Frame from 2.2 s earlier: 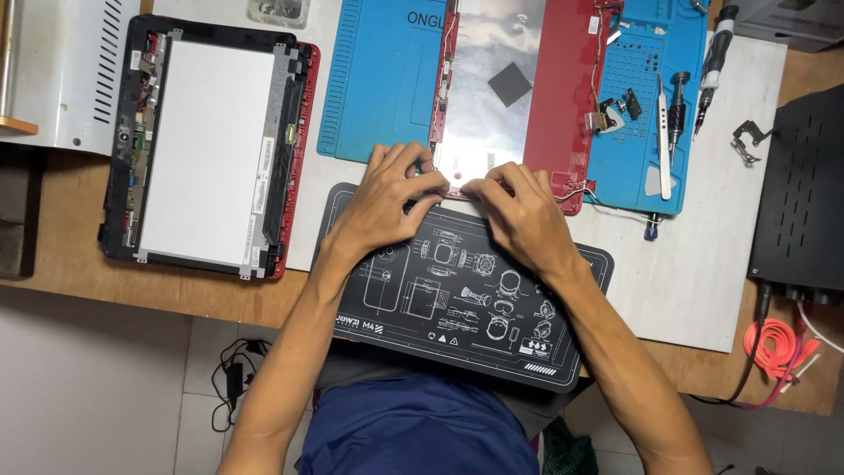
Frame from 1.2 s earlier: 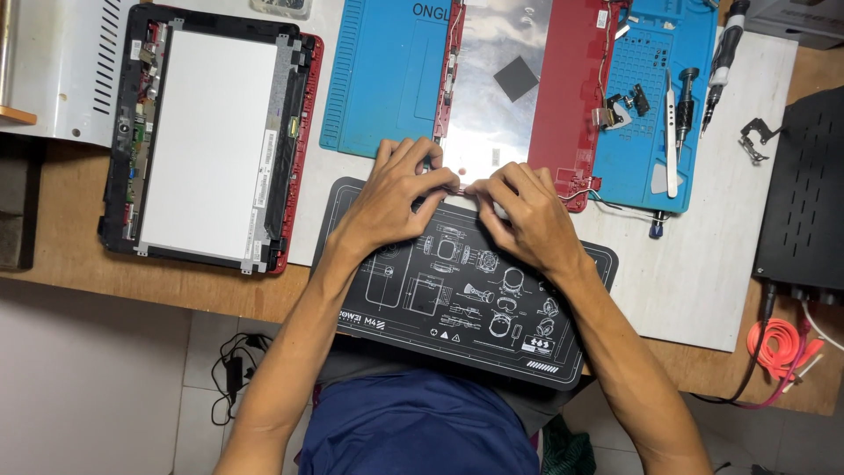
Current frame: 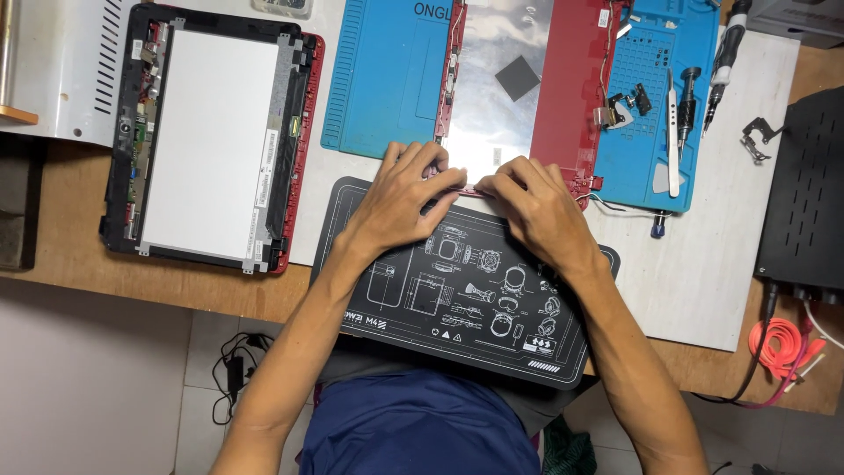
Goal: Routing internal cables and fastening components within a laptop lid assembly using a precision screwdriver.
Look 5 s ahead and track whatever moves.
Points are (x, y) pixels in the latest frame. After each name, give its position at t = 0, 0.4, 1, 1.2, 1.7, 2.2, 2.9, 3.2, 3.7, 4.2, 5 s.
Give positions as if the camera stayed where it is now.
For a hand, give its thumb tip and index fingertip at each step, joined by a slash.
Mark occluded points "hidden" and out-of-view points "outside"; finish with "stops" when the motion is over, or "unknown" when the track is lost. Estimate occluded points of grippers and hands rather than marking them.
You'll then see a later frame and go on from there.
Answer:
thin white and black antenna cables: (472, 189) (475, 189) (484, 191) (484, 191) (486, 191) (494, 192) (498, 188) stops
left hand: (456, 194)/(462, 186) (462, 195)/(465, 189) (461, 194)/(468, 188) (464, 196)/(468, 185) (475, 194)/(468, 190) (472, 193)/(479, 189) (460, 195)/(486, 193) (465, 197)/(492, 197) (475, 200)/(492, 195) (484, 194)/(483, 190) (479, 194)/(494, 186)
right hand: (495, 191)/(487, 190) (499, 189)/(490, 190) (502, 194)/(504, 192) (501, 200)/(502, 196) (501, 197)/(504, 192) (511, 194)/(511, 190) (511, 183)/(516, 179) (514, 183)/(516, 182) (515, 185)/(517, 183) (512, 188)/(515, 188) (507, 196)/(512, 193)

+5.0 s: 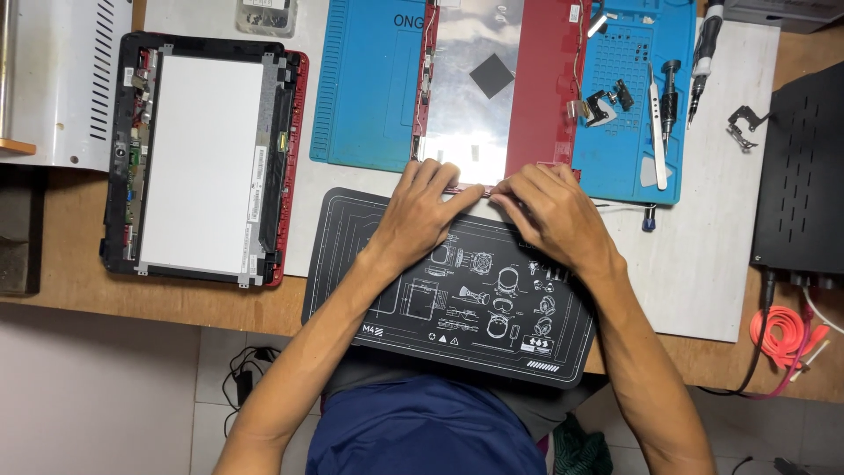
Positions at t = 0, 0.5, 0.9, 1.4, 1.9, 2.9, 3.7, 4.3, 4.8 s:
thin white and black antenna cables: (488, 193) (499, 204) (495, 203) (498, 186) (497, 191) (505, 195) (500, 196) (508, 194) (507, 195)
right hand: (494, 198)/(499, 195) (514, 210)/(516, 206) (506, 208)/(508, 205) (510, 188)/(514, 184) (508, 195)/(515, 193) (516, 200)/(520, 198) (514, 202)/(516, 198) (520, 199)/(522, 195) (519, 200)/(524, 199)

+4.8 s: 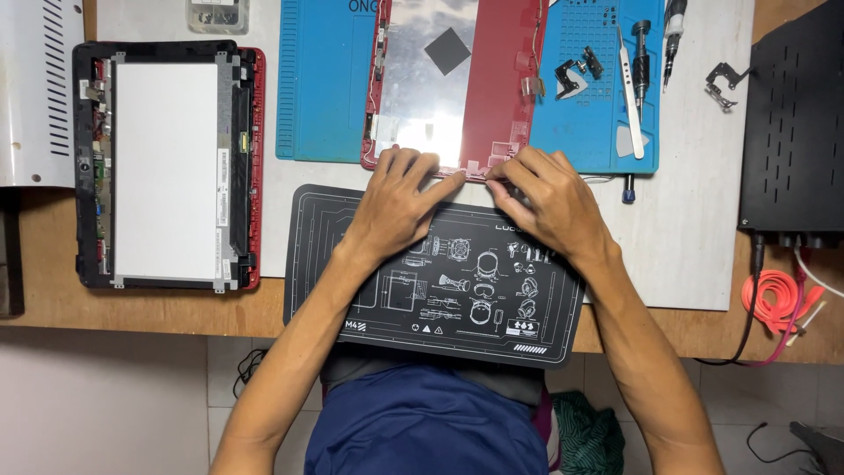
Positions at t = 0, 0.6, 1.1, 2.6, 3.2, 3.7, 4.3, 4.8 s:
thin white and black antenna cables: (477, 178) (479, 179) (477, 181) (496, 180) (499, 177) (501, 173) (504, 178) (503, 180)
left hand: (440, 187)/(460, 179) (441, 190)/(459, 179) (455, 187)/(455, 182) (476, 183)/(480, 181) (480, 184)/(483, 182) stops
right hand: (490, 182)/(495, 180) (489, 183)/(497, 182) (487, 189)/(502, 193) (509, 183)/(511, 177) (510, 178)/(509, 170) (511, 168)/(507, 163) (508, 178)/(514, 175) (509, 183)/(514, 178)

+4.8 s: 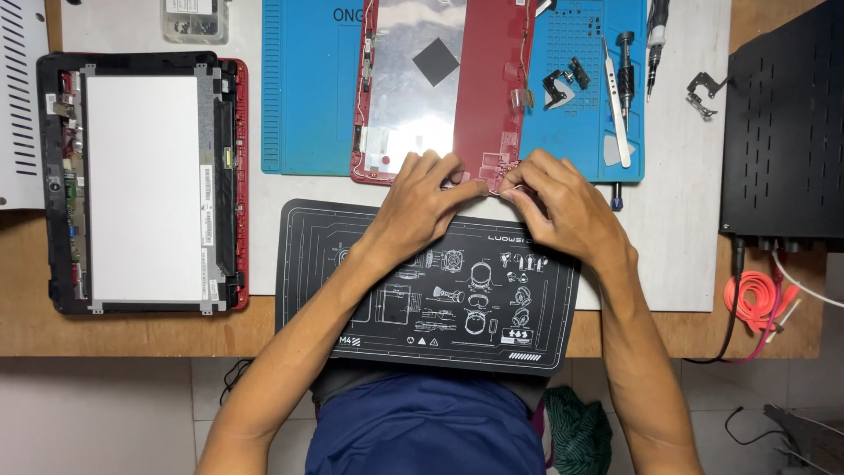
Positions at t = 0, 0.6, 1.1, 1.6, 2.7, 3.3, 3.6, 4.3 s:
thin white and black antenna cables: (496, 191) (500, 186) (507, 180) (504, 182) (506, 181) (499, 176) stops
right hand: (502, 194)/(506, 189) (504, 184)/(503, 179) (515, 176)/(518, 168) (511, 175)/(511, 170) (516, 177)/(517, 173) (501, 167)/(503, 166) stops

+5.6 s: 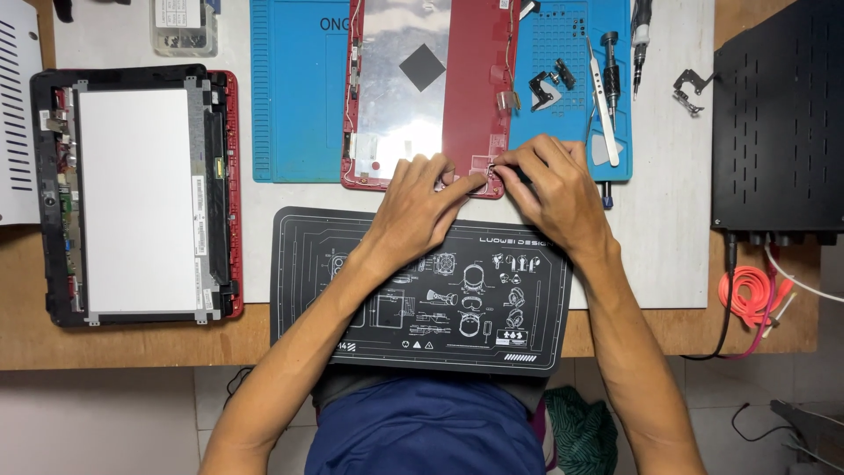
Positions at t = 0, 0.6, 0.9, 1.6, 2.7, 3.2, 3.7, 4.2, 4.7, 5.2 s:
thin white and black antenna cables: (491, 169) (490, 168) (492, 167) (498, 164) (507, 165) (508, 165) (508, 164) (511, 162) stops
left hand: (464, 198)/(483, 182) (463, 198)/(482, 182) (464, 198)/(485, 177) (466, 198)/(485, 173) (477, 200)/(498, 167) stops
right hand: (498, 166)/(500, 165) (499, 171)/(497, 170) (504, 172)/(499, 169) (513, 164)/(512, 162) (517, 167)/(522, 165) (515, 166)/(524, 166) (518, 161)/(523, 162) (523, 159)/(524, 160) (518, 158)/(516, 155) (516, 160)/(513, 158)

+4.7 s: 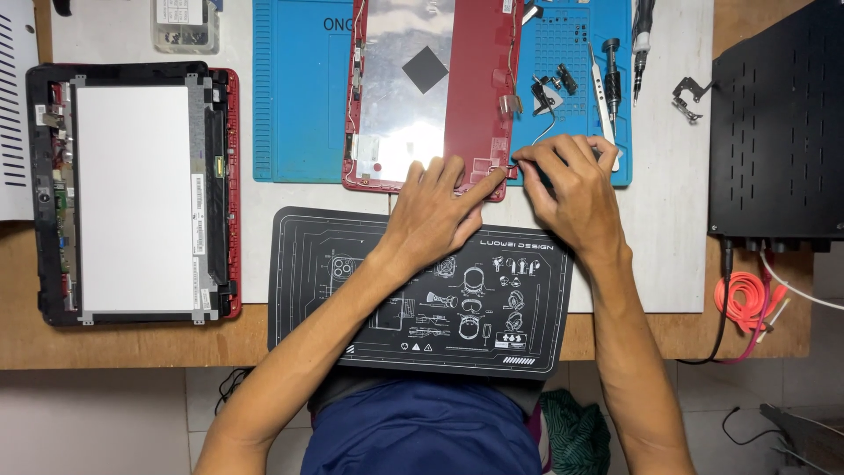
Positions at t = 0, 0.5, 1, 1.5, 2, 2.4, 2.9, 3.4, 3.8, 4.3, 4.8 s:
right hand: (520, 162)/(518, 159) (518, 163)/(515, 161) (514, 165)/(511, 159) (514, 167)/(510, 150) (514, 170)/(509, 154) (535, 146)/(547, 128) (523, 154)/(539, 132) (526, 151)/(548, 126) stops

